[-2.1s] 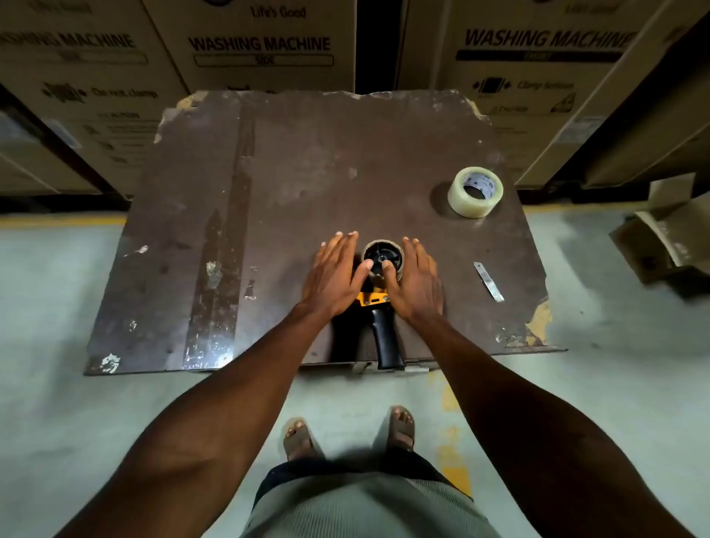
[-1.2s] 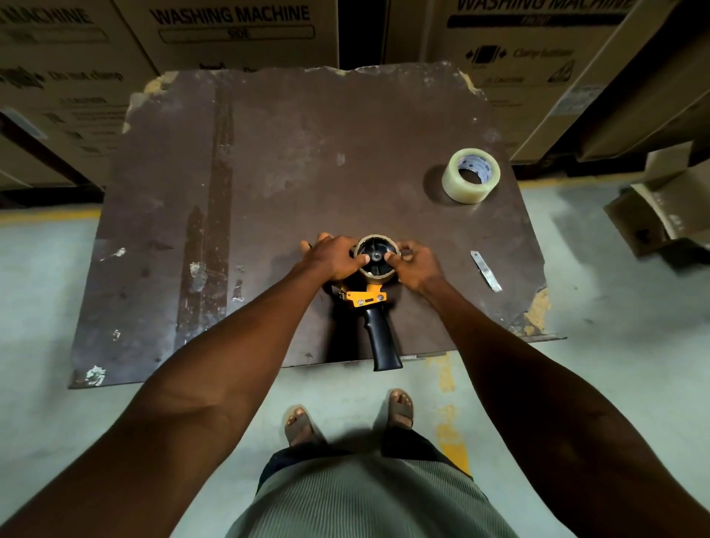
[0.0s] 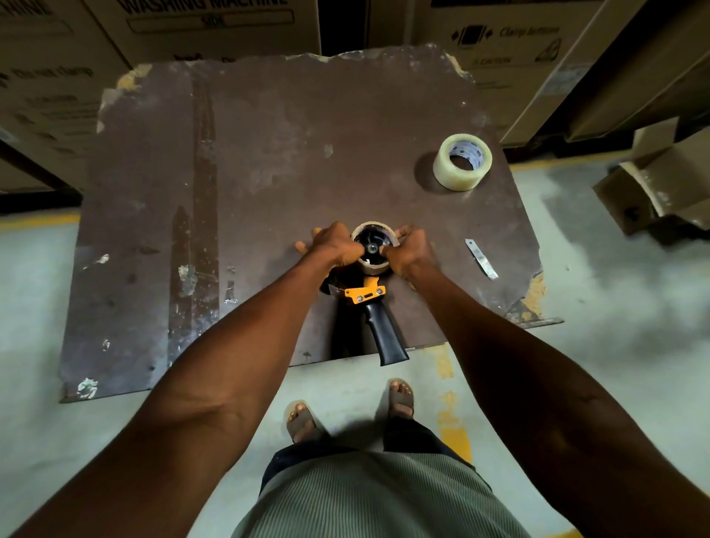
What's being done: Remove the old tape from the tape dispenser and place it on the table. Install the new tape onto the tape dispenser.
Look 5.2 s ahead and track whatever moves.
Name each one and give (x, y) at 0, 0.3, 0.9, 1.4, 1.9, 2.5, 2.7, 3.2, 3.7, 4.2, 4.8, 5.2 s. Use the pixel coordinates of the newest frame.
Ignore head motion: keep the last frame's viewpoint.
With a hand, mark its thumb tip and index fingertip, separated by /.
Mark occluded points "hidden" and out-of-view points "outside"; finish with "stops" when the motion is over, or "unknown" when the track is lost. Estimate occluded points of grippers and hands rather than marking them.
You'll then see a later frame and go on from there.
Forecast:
orange and black tape dispenser: (366, 292) (366, 292) (365, 294) (366, 295) (371, 292) (372, 291) (370, 293) (368, 290) (350, 276) stops
nearly empty cardboard tape roll: (374, 246) (374, 245) (372, 242) (373, 241) (379, 240) (410, 252) (421, 256) (464, 270) (501, 277) (503, 283) stops
left hand: (356, 251)/(351, 253) (375, 246)/(366, 246) (373, 267)/(365, 218) (376, 263)/(373, 217) (379, 263)/(372, 213) (357, 283)/(352, 280) (374, 306)/(359, 313) (393, 317)/(389, 316) (369, 305)/(358, 299) (363, 304)/(358, 303) (363, 306)/(362, 309) (352, 302)/(352, 308)
right hand: (380, 248)/(391, 242) (380, 249)/(384, 240) (376, 272)/(379, 230) (377, 268)/(381, 227) (371, 271)/(388, 227) (398, 277)/(425, 230) (408, 284)/(437, 229) (452, 299)/(479, 244) (489, 305)/(513, 258) (493, 308)/(520, 257) (480, 294)/(525, 254) (414, 276)/(448, 241)

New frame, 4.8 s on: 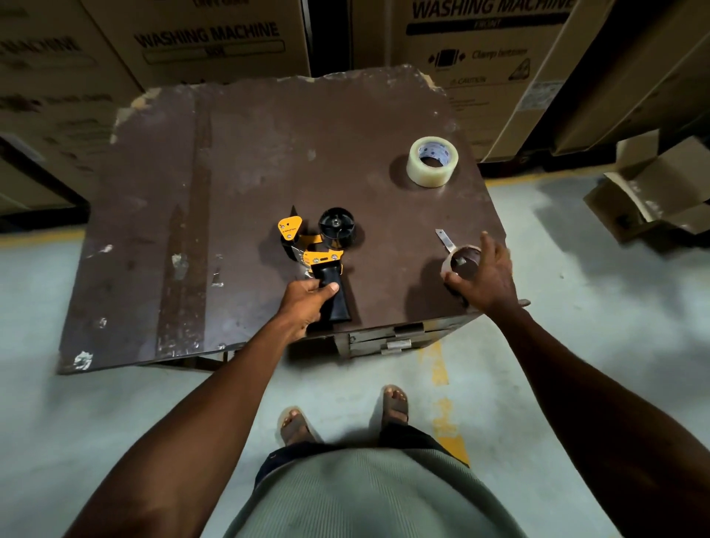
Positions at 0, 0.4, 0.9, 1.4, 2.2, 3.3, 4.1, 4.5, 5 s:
left hand: (337, 285)/(335, 288) (325, 281)/(326, 287) (292, 266)/(285, 263) (287, 258)/(286, 249) (285, 248)/(284, 245) (281, 251)/(279, 248) (307, 228)/(306, 221) (364, 185)/(360, 179) (413, 164)/(399, 158)
right hand: (445, 274)/(486, 237) (376, 250)/(407, 220) (320, 266)/(341, 235) (304, 260)/(313, 244) (297, 248)/(299, 253) (300, 248)/(307, 239) (348, 235)/(369, 223) (398, 194)/(423, 179) (432, 166)/(452, 141)

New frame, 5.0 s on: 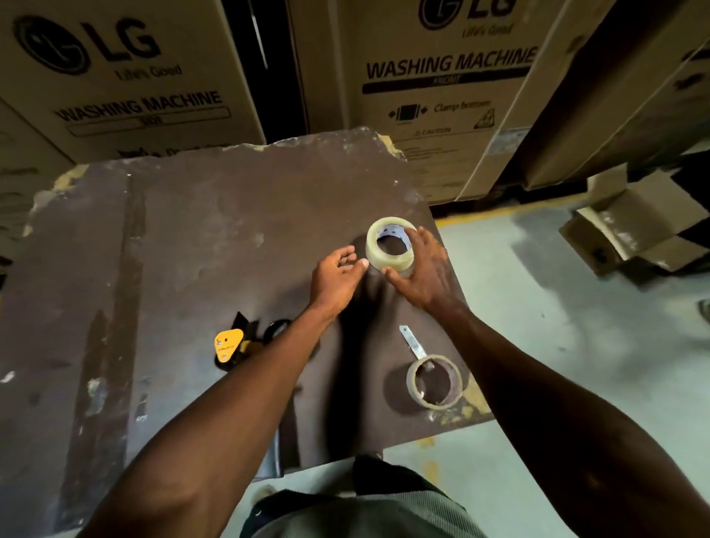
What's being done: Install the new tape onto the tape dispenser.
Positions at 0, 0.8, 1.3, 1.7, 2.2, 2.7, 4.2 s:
full roll of clear tape: (392, 245) (383, 262) (281, 344) (226, 380) (272, 365) (292, 376) (373, 408)
left hand: (365, 264)/(351, 251) (371, 261)/(368, 237) (277, 379)/(276, 305) (184, 359)/(224, 337) (240, 359)/(249, 324) (291, 384)/(282, 310) (382, 427)/(378, 367)
right hand: (386, 267)/(409, 231) (370, 263)/(401, 226) (267, 349)/(293, 309) (188, 440)/(245, 328) (226, 426)/(288, 308) (259, 436)/(294, 309) (379, 484)/(353, 351)

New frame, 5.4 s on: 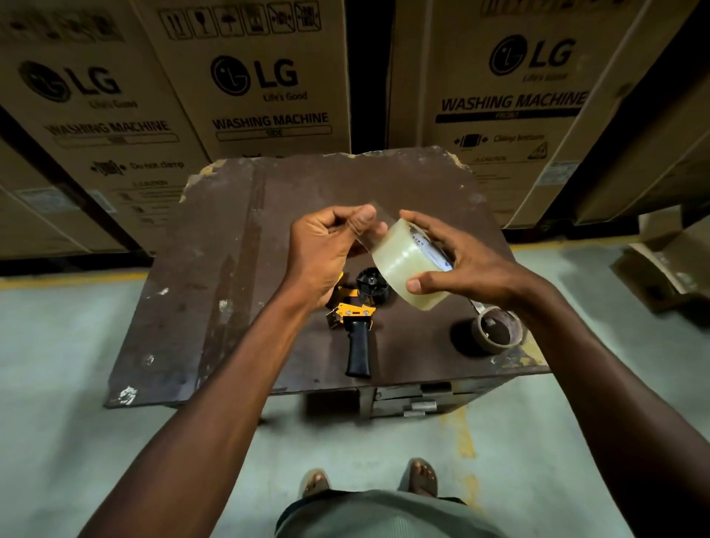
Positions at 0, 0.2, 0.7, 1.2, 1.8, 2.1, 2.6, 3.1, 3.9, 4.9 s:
full roll of clear tape: (413, 264) (408, 266) (404, 274) (387, 269) (374, 257) (369, 264) (371, 270) stops
left hand: (371, 213)/(372, 218) (354, 218)/(356, 225) (333, 234)/(336, 246) (337, 260)/(335, 259) (334, 280)/(333, 263) (329, 259)/(325, 253) (355, 266)/(353, 264) (351, 268)/(357, 262) (352, 268)/(358, 261) (358, 274)/(359, 263)
right hand: (409, 287)/(399, 213) (409, 295)/(393, 218) (419, 311)/(385, 230) (388, 298)/(377, 225) (366, 286)/(377, 214) (362, 294)/(371, 231) (365, 299)/(372, 244) (361, 297)/(367, 244) (362, 280)/(386, 246) (385, 271)/(381, 263)

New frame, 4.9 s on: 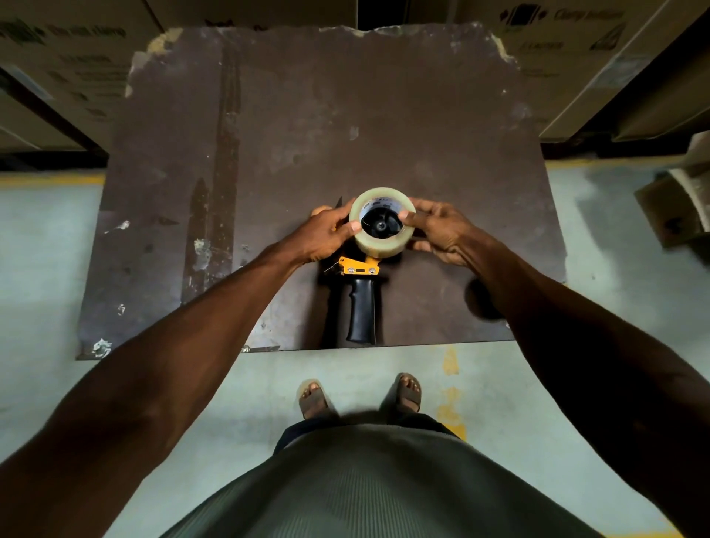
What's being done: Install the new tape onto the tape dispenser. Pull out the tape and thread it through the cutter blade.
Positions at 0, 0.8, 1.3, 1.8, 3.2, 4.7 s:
orange and black tape dispenser: (358, 266) (358, 269) (359, 265) (360, 266) (358, 267) (380, 267)
left hand: (364, 223)/(366, 204) (361, 229)/(365, 212) (361, 230)/(357, 200) (337, 234)/(332, 233) (347, 241)/(349, 244) (327, 262)/(330, 263)
right hand: (398, 218)/(393, 207) (399, 226)/(397, 215) (397, 223)/(395, 216) (395, 230)/(405, 215) (382, 263)/(400, 256) (378, 295)/(380, 296)

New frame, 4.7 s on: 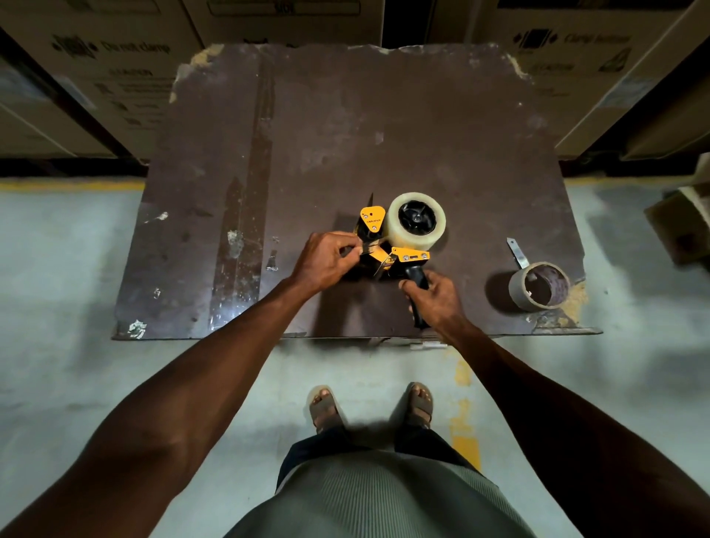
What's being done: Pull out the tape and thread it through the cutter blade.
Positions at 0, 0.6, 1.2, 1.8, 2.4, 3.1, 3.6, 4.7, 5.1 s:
orange and black tape dispenser: (406, 256) (409, 255) (413, 266) (406, 273) (401, 274) (401, 271) (403, 275) (420, 276) (415, 274)
full roll of clear tape: (415, 221) (417, 221) (414, 232) (406, 238) (397, 243) (394, 244) (396, 248) (417, 242) (420, 234)
left hand: (357, 249)/(359, 252) (335, 258)/(332, 267) (322, 227)/(322, 233) (340, 206)/(339, 212) (336, 197)/(337, 207) (361, 201)/(357, 207) (362, 209)/(357, 206) (364, 234)/(361, 236) (354, 229)/(343, 264)
right hand: (403, 284)/(405, 285) (407, 283)/(409, 284) (419, 295)/(416, 293) (420, 302)/(416, 301) (416, 304)/(412, 308) (415, 301)/(414, 308) (415, 306)/(419, 315) (426, 308)/(422, 308) (412, 304)/(416, 305)

